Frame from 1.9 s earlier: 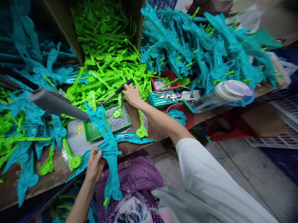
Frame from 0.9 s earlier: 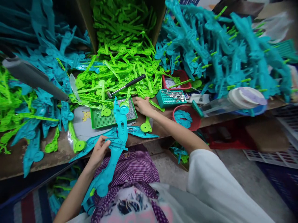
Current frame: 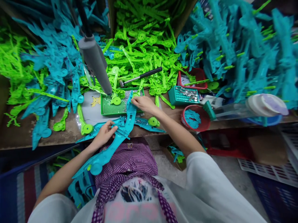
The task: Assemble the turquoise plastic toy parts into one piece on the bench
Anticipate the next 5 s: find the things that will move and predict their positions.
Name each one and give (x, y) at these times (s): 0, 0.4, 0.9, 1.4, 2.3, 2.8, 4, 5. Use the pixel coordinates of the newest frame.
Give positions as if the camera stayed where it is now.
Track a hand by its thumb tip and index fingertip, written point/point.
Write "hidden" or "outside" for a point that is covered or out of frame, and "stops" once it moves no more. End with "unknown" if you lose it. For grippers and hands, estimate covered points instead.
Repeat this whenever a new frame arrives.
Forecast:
long turquoise plastic toy shell half: (122, 133) (120, 132) (120, 132) (120, 132) (121, 133) (137, 117) (162, 127) hidden
left hand: (118, 127)/(115, 127) (117, 126)/(114, 126) (118, 125)/(114, 125) (117, 125)/(114, 125) (117, 127)/(113, 126) (129, 120)/(124, 119) (136, 132)/(139, 124) (137, 157)/(135, 139)
right hand: (132, 100)/(136, 106) (132, 98)/(136, 104) (128, 97)/(132, 101) (128, 98)/(134, 103) (131, 98)/(135, 101) (143, 144)/(129, 131) (177, 156)/(175, 140) unknown

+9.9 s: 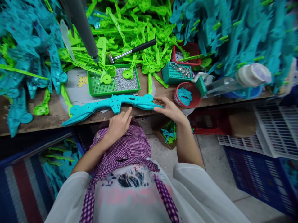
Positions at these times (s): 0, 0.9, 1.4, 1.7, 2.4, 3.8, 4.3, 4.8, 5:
left hand: (129, 116)/(129, 106) (107, 106)/(106, 99) (108, 107)/(107, 100) (107, 106)/(107, 100) (107, 106)/(107, 100) (107, 107)/(108, 101) (105, 106)/(108, 102) (108, 105)/(108, 102) (108, 105)/(108, 102)
right hand: (152, 107)/(150, 99) (148, 106)/(147, 103) (148, 107)/(150, 109) (149, 108)/(151, 110) (149, 107)/(150, 110) (116, 107)/(111, 97) (159, 82)/(156, 83) (182, 89)/(181, 90) (185, 80)/(180, 82)

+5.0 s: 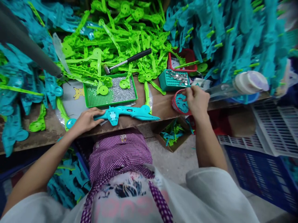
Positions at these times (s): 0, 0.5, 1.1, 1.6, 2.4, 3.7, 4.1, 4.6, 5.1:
right hand: (181, 90)/(177, 91) (130, 106)/(127, 106) (125, 110)/(125, 112) (128, 110)/(127, 109) (126, 110)/(126, 112) (128, 109)/(129, 113) (127, 110)/(127, 108) (127, 110)/(128, 113) (128, 110)/(125, 106)

